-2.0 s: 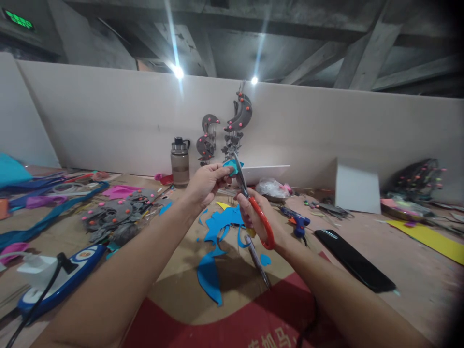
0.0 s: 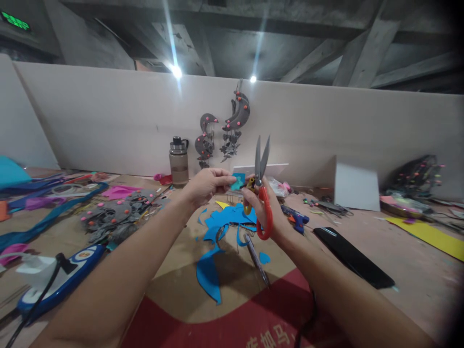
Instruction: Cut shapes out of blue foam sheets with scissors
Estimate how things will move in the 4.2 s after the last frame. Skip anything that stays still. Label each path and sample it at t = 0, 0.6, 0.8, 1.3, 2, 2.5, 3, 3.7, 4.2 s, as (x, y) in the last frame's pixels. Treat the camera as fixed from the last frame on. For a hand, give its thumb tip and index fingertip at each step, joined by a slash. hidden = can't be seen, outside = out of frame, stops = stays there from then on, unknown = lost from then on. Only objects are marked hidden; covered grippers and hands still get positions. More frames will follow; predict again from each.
red-handled scissors: (260, 189) (243, 194) (244, 195) (243, 195) (243, 195) (245, 194) (250, 193) stops
small blue foam piece: (238, 181) (225, 174) (225, 175) (226, 176) (229, 178) (232, 176) (239, 175) stops
left hand: (239, 180)/(232, 183) (226, 173)/(221, 176) (226, 174)/(221, 176) (228, 175)/(223, 177) (232, 177)/(225, 178) (235, 177)/(227, 177) (243, 173)/(236, 176) stops
right hand: (241, 189)/(246, 183) (233, 196)/(234, 205) (233, 194)/(232, 204) (234, 194)/(231, 203) (235, 196)/(231, 200) (237, 194)/(233, 198) (239, 191)/(243, 205) stops

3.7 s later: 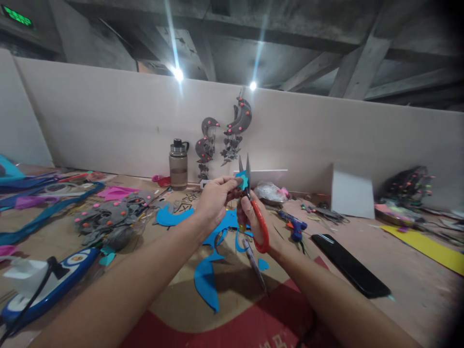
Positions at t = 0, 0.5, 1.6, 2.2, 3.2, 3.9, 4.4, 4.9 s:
red-handled scissors: (249, 200) (250, 200) (265, 190) (267, 188) (256, 193) (248, 199) stops
small blue foam piece: (241, 180) (242, 181) (242, 184) (247, 194) (235, 174) stops
left hand: (244, 178)/(240, 181) (245, 179)/(240, 182) (245, 183)/(236, 185) (252, 195)/(243, 196) (240, 175)/(233, 179) stops
right hand: (240, 198)/(240, 207) (241, 198)/(242, 207) (255, 185)/(253, 190) (248, 194)/(255, 183) (246, 190)/(245, 194) (239, 200)/(243, 208) unknown

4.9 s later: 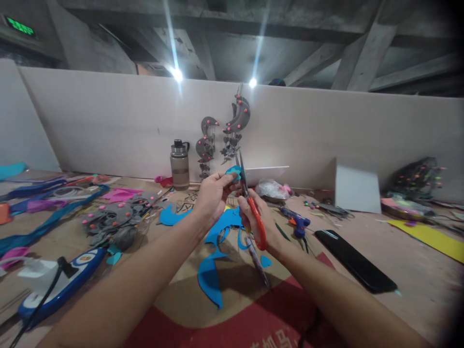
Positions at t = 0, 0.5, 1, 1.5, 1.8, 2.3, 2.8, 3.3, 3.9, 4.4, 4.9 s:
red-handled scissors: (247, 195) (247, 196) (247, 195) (245, 197) (245, 198) (242, 201) (239, 204) stops
small blue foam piece: (234, 172) (234, 173) (234, 173) (231, 172) (228, 173) (224, 175) (218, 179) (215, 181) (214, 183) (215, 185) (218, 182)
left hand: (237, 174)/(233, 176) (238, 175)/(231, 179) (236, 175)/(232, 178) (236, 173)/(226, 176) (235, 173)/(225, 176) (230, 176)/(219, 178) (221, 180)/(211, 179) (217, 184)/(209, 181) (217, 187)/(208, 187) (217, 188)/(210, 188) (222, 185)/(211, 185)
right hand: (238, 198)/(243, 205) (238, 198)/(244, 205) (236, 199)/(242, 203) (235, 202)/(237, 203) (233, 202)/(238, 205) (232, 206)/(234, 207) (228, 211)/(230, 210) (226, 214)/(233, 215) (227, 217)/(237, 217) (227, 216)/(240, 218) (228, 213)/(232, 214)

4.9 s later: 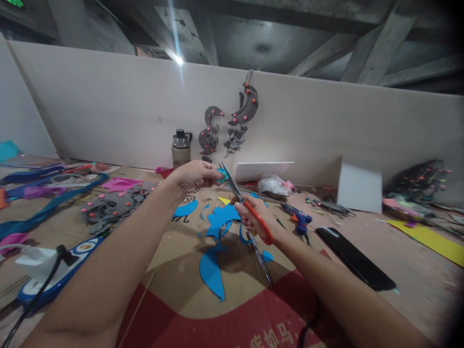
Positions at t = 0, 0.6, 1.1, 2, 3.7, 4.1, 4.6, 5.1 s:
red-handled scissors: (242, 200) (248, 195) (250, 193) (259, 189) hidden (253, 190) stops
small blue foam piece: (223, 175) (231, 169) (236, 169) (237, 168) (241, 164) stops
left hand: (226, 179)/(215, 178) (236, 171)/(231, 171) (238, 170)/(233, 170) (243, 170)/(232, 174) (244, 162)/(235, 167) (245, 162)/(236, 167) stops
right hand: (232, 207)/(236, 209) (239, 200)/(240, 203) (240, 197)/(240, 199) (248, 188)/(251, 196) unknown

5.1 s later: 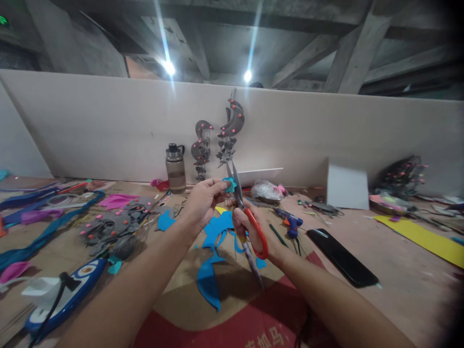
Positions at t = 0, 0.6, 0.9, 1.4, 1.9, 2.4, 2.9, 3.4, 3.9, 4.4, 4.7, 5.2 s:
red-handled scissors: (241, 205) (239, 206) (238, 206) (236, 209) (235, 210) (234, 213) (244, 204) (265, 192) (257, 192) (235, 210) stops
small blue foam piece: (228, 185) (224, 184) (222, 185) (217, 188) (215, 189) (212, 192) (230, 210) (245, 195) (239, 196) (218, 185) stops
left hand: (233, 183)/(226, 186) (229, 183)/(220, 186) (226, 184)/(216, 188) (221, 186)/(213, 189) (217, 189)/(210, 190) (216, 193)/(208, 193) (230, 215)/(228, 216) (249, 199)/(244, 203) (243, 198)/(236, 204) (221, 188)/(213, 192) stops
right hand: (233, 207)/(239, 216) (231, 210)/(237, 217) (229, 212)/(233, 216) (225, 217)/(227, 215) (225, 219)/(229, 220) (224, 221)/(231, 223) (228, 217)/(236, 199) (249, 198)/(256, 188) (244, 198)/(250, 188) (230, 215)/(229, 220) (230, 214)/(227, 221) (229, 214)/(225, 215)

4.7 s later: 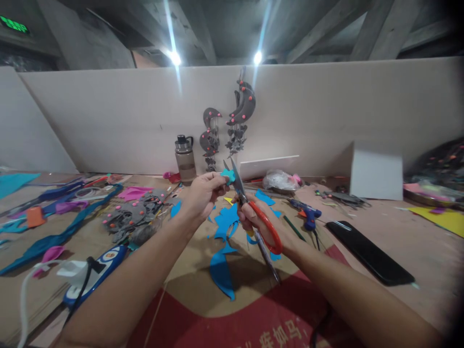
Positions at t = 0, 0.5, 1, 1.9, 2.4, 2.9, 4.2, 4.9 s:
red-handled scissors: (246, 200) (246, 201) (247, 201) (244, 200) (244, 201) (244, 202) (247, 205) (262, 197)
left hand: (231, 179)/(223, 183) (232, 179)/(224, 184) (233, 179)/(225, 186) (229, 179)/(221, 183) (228, 180)/(219, 186) (228, 180)/(219, 186) (237, 181)/(232, 186) (235, 183)/(232, 188)

